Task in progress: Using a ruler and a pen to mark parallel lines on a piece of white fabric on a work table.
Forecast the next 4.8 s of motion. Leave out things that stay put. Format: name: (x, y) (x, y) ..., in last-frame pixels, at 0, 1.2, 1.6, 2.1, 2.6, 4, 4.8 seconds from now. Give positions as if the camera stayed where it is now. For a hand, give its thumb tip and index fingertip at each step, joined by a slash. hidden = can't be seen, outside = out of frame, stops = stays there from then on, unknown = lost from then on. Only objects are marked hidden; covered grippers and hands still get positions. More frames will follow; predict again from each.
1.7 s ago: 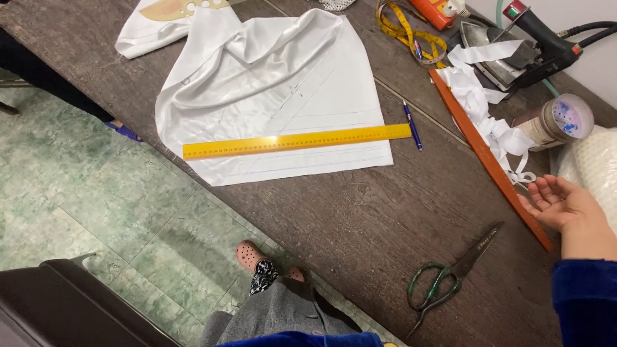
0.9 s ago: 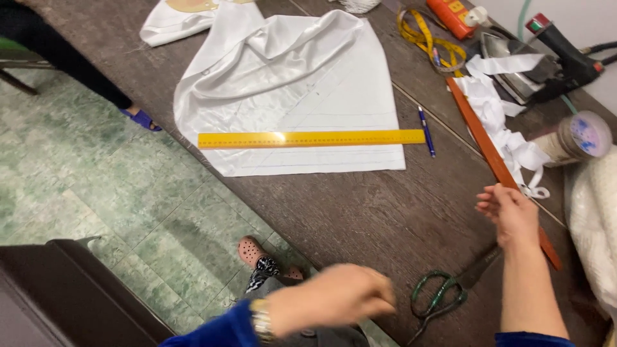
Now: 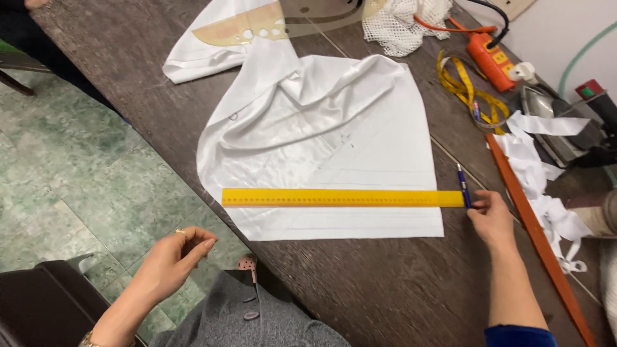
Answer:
blue pen: (465, 188) (522, 217) (506, 212) (496, 219) (491, 219) stops
left hand: (211, 243)/(214, 250) (219, 213)/(220, 211) (218, 213)/(220, 209) stops
right hand: (471, 212)/(477, 196) (509, 217)/(522, 204) (495, 209)/(498, 210) (480, 214)/(475, 211) (477, 215)/(471, 210) (472, 214)/(465, 209) (471, 213)/(465, 210)

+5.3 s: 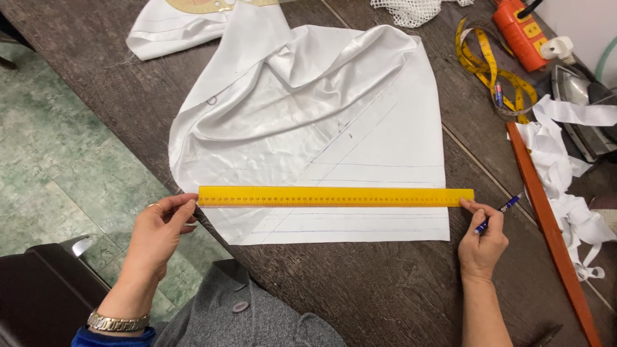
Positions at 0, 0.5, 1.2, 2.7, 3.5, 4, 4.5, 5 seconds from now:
yellow plastic ruler: (336, 197) (334, 197) (332, 197) (331, 208) stops
blue pen: (497, 214) (498, 215) (498, 214) (510, 224) (501, 224) stops
left hand: (192, 203)/(199, 198) (195, 202)/(195, 199) (187, 199)/(191, 197) (185, 207)/(182, 207) (189, 210)/(187, 209) stops
right hand: (481, 210)/(475, 206) (484, 210)/(474, 208) (480, 211)/(474, 206) (500, 209)/(495, 210) (493, 208)/(488, 210) stops

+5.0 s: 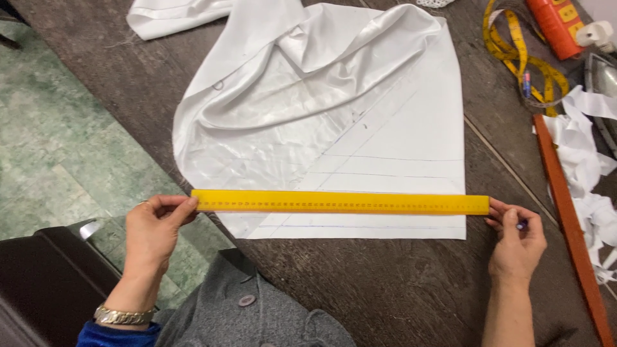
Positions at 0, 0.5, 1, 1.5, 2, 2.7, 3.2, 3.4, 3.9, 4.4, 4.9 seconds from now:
blue pen: (522, 226) (522, 223) (524, 222) (523, 221) (522, 219) (522, 219) (527, 217) stops

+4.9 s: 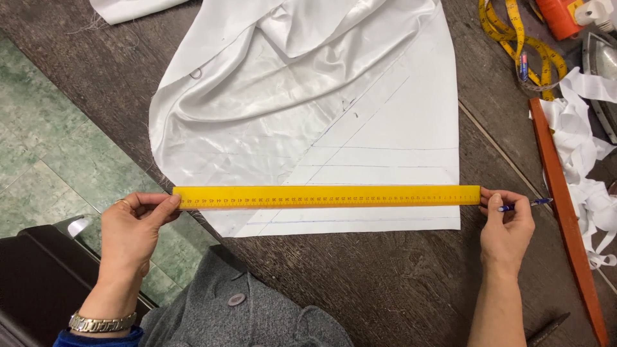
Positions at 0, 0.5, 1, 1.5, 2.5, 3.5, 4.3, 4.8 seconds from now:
blue pen: (524, 204) (526, 206) (526, 207) (525, 207) (317, 208) (521, 218) (472, 208) (317, 210)
right hand: (496, 195)/(492, 195) (497, 196)/(493, 196) (497, 196)/(493, 196) (496, 195)/(493, 197) (292, 232)/(286, 226) (502, 206)/(498, 203) (437, 204)/(436, 194) (290, 232)/(283, 226)

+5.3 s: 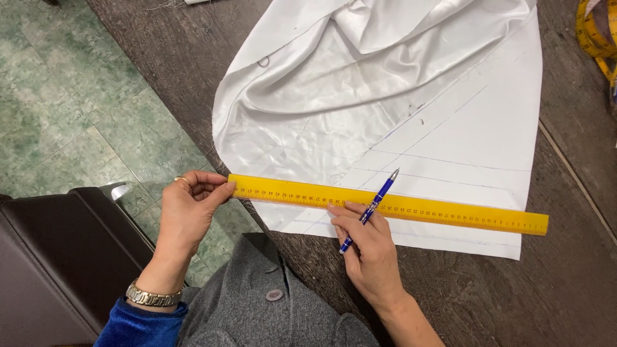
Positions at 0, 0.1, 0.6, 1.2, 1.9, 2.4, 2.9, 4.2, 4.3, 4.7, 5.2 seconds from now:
blue pen: (369, 211) (369, 210) (370, 209) (361, 228) (285, 229) (282, 228) (290, 229) (310, 231) (310, 231) (335, 236) (324, 234)
left hand: (232, 185)/(225, 183) (232, 185)/(225, 183) (267, 195)/(279, 191) (261, 185)/(291, 191) (261, 189)/(291, 193) (256, 188)/(292, 193) (261, 191)/(293, 195) (260, 191)/(296, 200) stops
right hand: (338, 228)/(331, 220) (338, 228)/(331, 219) (339, 227)/(331, 216) (368, 240)/(352, 219) (282, 244)/(274, 228) (277, 242)/(271, 228) (286, 242)/(280, 227) (309, 242)/(303, 230) (308, 241)/(302, 229) (333, 246)/(329, 231) (322, 243)/(317, 229)

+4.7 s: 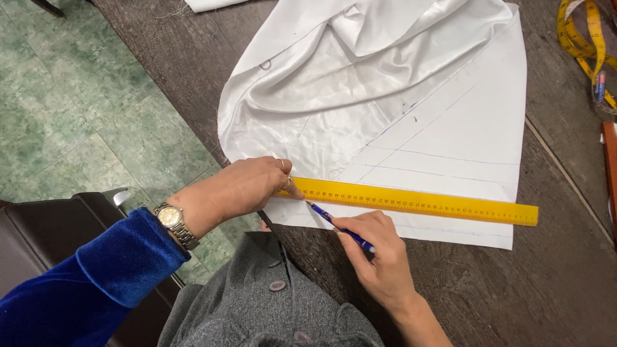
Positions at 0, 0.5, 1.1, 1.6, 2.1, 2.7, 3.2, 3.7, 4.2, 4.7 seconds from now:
yellow plastic ruler: (380, 198) (380, 198) (380, 198) (385, 198) (375, 196) (387, 198) (386, 197) (384, 196) (397, 186) (393, 180)
blue pen: (340, 227) (330, 225) (344, 226) (528, 212) (580, 230) (560, 228) (562, 227) (561, 227) (601, 222) outside
left hand: (271, 189)/(302, 197) (267, 188)/(302, 199) (278, 189)/(303, 197) (286, 196)/(302, 197) (222, 177)/(219, 167) (225, 184)/(228, 185) (226, 180)/(226, 183) (229, 179)/(227, 177) (231, 163)/(236, 163) (228, 160)/(221, 151)
right hand: (338, 236)/(335, 223) (328, 234)/(323, 221) (344, 234)/(340, 222) (518, 221)/(511, 205) (555, 234)/(555, 220) (541, 230)/(538, 218) (545, 229)/(537, 220) (546, 229)/(538, 220) (584, 222)/(576, 213) (605, 211)/(596, 205)

